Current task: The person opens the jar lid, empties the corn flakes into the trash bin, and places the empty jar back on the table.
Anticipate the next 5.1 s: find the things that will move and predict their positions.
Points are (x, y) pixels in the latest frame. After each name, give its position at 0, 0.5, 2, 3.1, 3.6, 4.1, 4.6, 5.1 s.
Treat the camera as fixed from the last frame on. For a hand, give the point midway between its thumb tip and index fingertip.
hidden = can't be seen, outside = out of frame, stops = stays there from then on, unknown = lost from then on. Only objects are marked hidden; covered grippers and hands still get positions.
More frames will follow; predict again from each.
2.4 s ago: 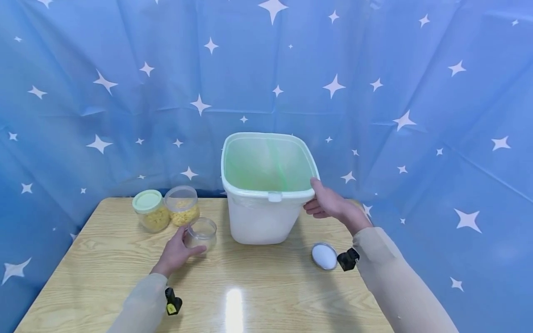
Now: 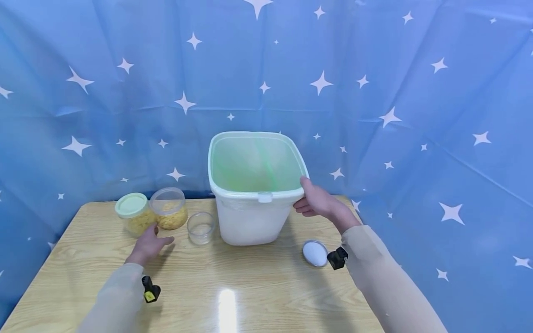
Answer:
clear plastic jar of corn flakes: (171, 213) (171, 214) (175, 209) (170, 234) (170, 239) (168, 242) (167, 244) (166, 249)
translucent round jar lid: (167, 200) (168, 200) (172, 200) (166, 223) (166, 228) (166, 230) (168, 231) (169, 236)
left hand: (171, 230) (170, 225) (177, 212) (172, 234) (173, 242) (170, 246) (168, 247) (168, 250)

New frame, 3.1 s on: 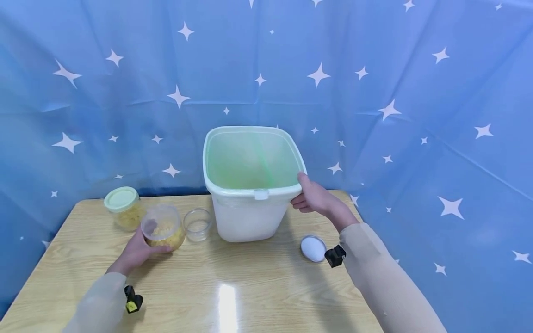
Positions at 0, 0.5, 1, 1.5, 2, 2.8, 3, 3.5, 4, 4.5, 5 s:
clear plastic jar of corn flakes: (165, 232) (165, 237) (163, 240) (162, 242) (161, 247) (183, 257) (189, 257) (206, 258) (210, 259) (211, 261) (215, 261)
translucent round jar lid: (161, 221) (160, 226) (160, 228) (163, 229) (164, 234) (193, 244) (201, 244) (220, 248) (226, 251) (227, 253) (232, 253)
left hand: (167, 232) (169, 241) (166, 244) (164, 246) (163, 248) (185, 258) (192, 258) (208, 258) (212, 259) (213, 260) (218, 262)
right hand: (302, 184) (302, 184) (302, 185) (302, 185) (302, 184) (302, 184) (302, 184) (302, 183) (308, 184) (306, 222) (275, 259)

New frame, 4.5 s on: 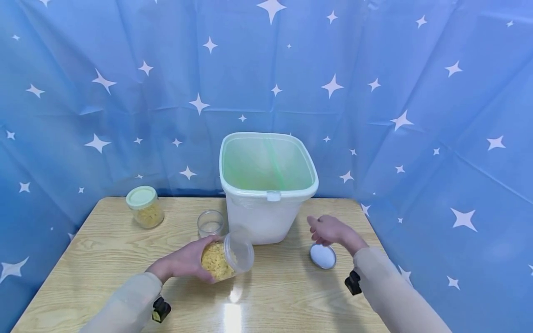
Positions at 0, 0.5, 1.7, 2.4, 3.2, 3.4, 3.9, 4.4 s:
clear plastic jar of corn flakes: (224, 259) (228, 259) (234, 263) stops
translucent round jar lid: (239, 253) (244, 253) (252, 252) (252, 254) (253, 260) stops
left hand: (226, 259) (231, 261) (238, 261) (239, 268) (241, 271) (240, 270) stops
right hand: (317, 226) (285, 261) (257, 253) (254, 258) (255, 266) (258, 262) (261, 254) (256, 260)

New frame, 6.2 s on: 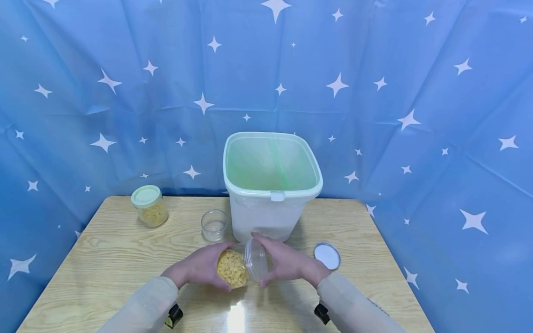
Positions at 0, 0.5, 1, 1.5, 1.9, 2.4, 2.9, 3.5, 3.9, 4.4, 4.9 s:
translucent round jar lid: (257, 260) (257, 261) (258, 262) (258, 262) (259, 261) (259, 261) (260, 261) (260, 261) (260, 261) (264, 259) (274, 259)
right hand: (263, 257) (263, 259) (261, 259) (266, 247) (261, 255) (259, 260) (261, 260) (261, 262) (262, 262) (267, 259) (277, 259)

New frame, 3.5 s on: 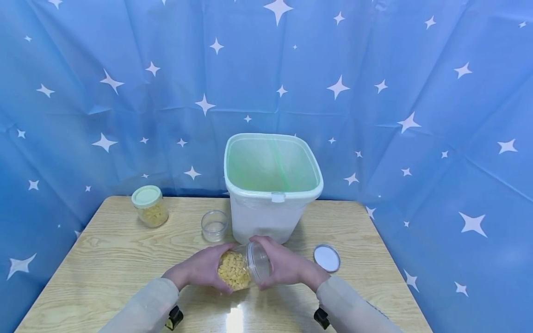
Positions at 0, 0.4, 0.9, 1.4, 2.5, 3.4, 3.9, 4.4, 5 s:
clear plastic jar of corn flakes: (237, 267) (237, 267) (236, 267) (235, 267) (232, 268) (231, 268) (230, 268) (229, 267) (220, 265)
translucent round jar lid: (260, 262) (260, 262) (264, 260) (274, 261) (289, 262) (292, 266) stops
left hand: (242, 269) (241, 269) (239, 268) (235, 268) (231, 268) (231, 268) (230, 268) (229, 267) (220, 264)
right hand: (261, 263) (262, 263) (267, 260) (277, 260) (293, 260) (304, 267) (306, 271) (306, 271) (312, 250)

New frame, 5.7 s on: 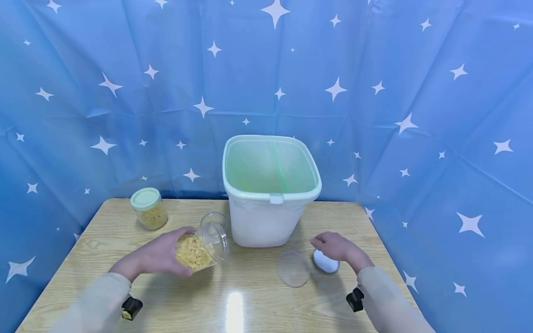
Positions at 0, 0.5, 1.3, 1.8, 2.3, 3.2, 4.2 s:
clear plastic jar of corn flakes: (201, 249) (183, 225) (180, 185) (189, 170) (198, 160) (217, 151) (224, 150)
left hand: (199, 251) (186, 227) (179, 186) (189, 169) (198, 160) (215, 149) (221, 147)
right hand: (319, 242) (325, 230) (330, 195) (321, 190) stops

